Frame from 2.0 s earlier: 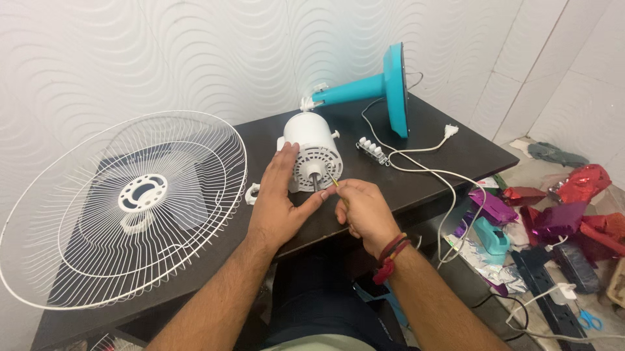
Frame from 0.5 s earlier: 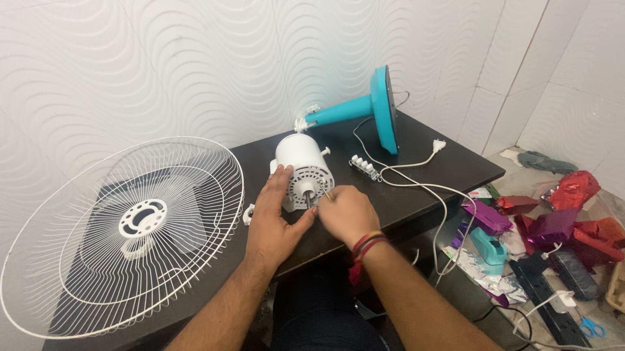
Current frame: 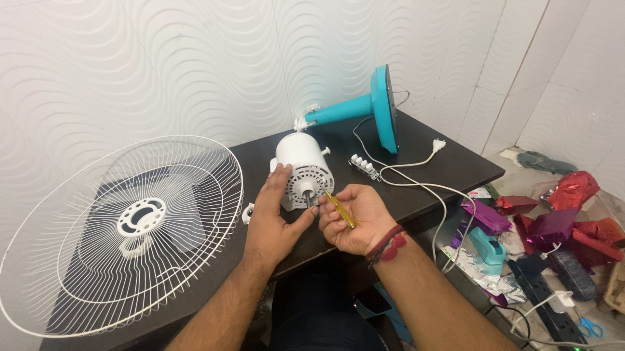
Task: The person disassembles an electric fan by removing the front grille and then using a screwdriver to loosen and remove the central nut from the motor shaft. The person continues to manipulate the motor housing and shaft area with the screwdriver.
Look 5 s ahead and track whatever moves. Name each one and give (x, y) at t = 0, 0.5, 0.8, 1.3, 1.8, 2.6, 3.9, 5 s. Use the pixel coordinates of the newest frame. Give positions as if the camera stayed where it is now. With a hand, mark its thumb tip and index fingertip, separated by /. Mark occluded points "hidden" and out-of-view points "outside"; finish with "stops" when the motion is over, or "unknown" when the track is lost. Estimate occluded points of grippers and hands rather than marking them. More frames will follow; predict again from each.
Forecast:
yellow-handled screwdriver: (338, 207) (335, 202) (334, 205) (336, 207) (336, 206) (327, 196) (326, 188) (337, 204)
right hand: (338, 193)/(326, 198) (343, 201)/(330, 206) (339, 201)/(329, 207) (339, 200)/(329, 207) (337, 197)/(324, 206) (322, 197)/(325, 208) (321, 199)/(328, 200) (329, 187)/(318, 196)

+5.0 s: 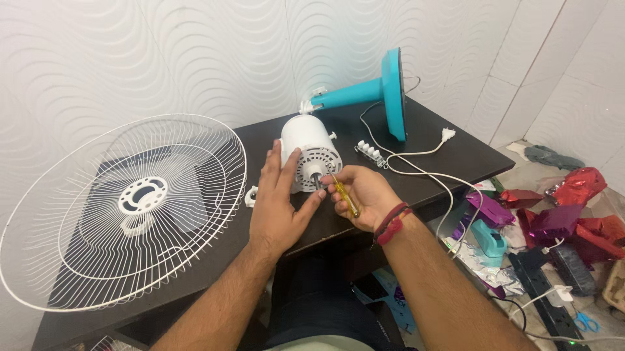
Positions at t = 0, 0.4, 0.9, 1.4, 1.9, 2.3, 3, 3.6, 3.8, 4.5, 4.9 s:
yellow-handled screwdriver: (343, 192) (348, 197) (340, 201) (344, 195) (342, 195) (342, 193) (339, 197) (337, 181) (336, 179) (335, 180) (342, 189)
left hand: (322, 193)/(297, 148) (344, 196)/(331, 221) (339, 201)/(336, 220) (322, 186)/(322, 212) (321, 186)/(323, 209) (323, 186)/(316, 207) (324, 186)/(316, 203) (324, 187)/(315, 197) stops
right hand: (335, 174)/(324, 182) (342, 178)/(336, 177) (342, 182)/(330, 191) (349, 186)/(342, 200) (345, 186)/(338, 201) (345, 185)/(338, 200) (343, 187)/(335, 203) (340, 177)/(339, 195) (334, 181)/(343, 201) (329, 183)/(335, 185) (340, 179)/(333, 184)

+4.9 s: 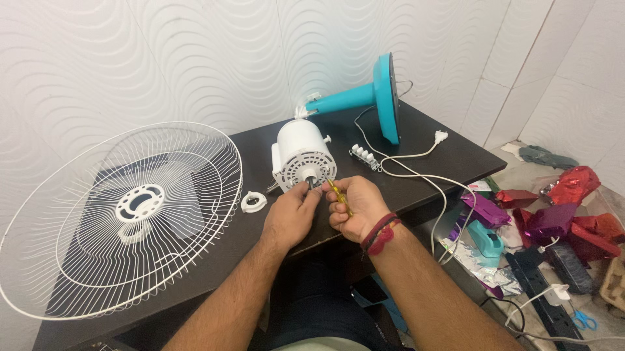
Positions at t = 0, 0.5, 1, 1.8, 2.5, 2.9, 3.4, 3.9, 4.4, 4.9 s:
yellow-handled screwdriver: (337, 192) (334, 203) (336, 200) (348, 201) (334, 195) (332, 203) stops
left hand: (317, 190)/(310, 202) (316, 189)/(311, 198) (316, 189)/(311, 203) (320, 192)/(310, 212) (334, 215)/(322, 225) (328, 201)/(318, 225) (318, 189)/(319, 210) stops
right hand: (335, 183)/(328, 187) (320, 180)/(319, 186) (328, 182)/(325, 186) (344, 180)/(332, 187) (337, 181)/(338, 185) (333, 189)/(333, 181) (328, 187)/(327, 183) (328, 187)/(327, 183) (329, 186)/(326, 185) (322, 184)/(325, 193)

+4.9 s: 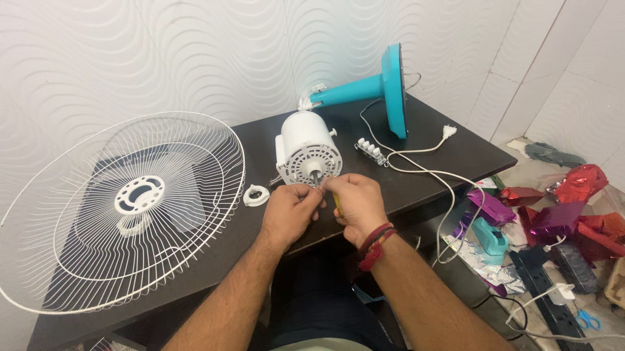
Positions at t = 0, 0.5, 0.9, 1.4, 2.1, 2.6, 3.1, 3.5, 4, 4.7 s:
yellow-handled screwdriver: (336, 198) (340, 189) (339, 193) (341, 192) (347, 196) (347, 191) (344, 188) (337, 191) stops
left hand: (321, 190)/(322, 208) (321, 188)/(321, 208) (321, 188)/(322, 207) (321, 188)/(323, 208) (324, 187)/(319, 210) (319, 185)/(306, 181) (326, 190)/(279, 148) stops
right hand: (326, 180)/(329, 188) (339, 176)/(330, 186) (326, 174)/(329, 179) (334, 171)/(328, 179) (341, 171)/(329, 177) (339, 180)/(335, 181) (340, 191)/(336, 194) (342, 198)/(336, 202) (343, 194)/(336, 200) (343, 183)/(330, 191)

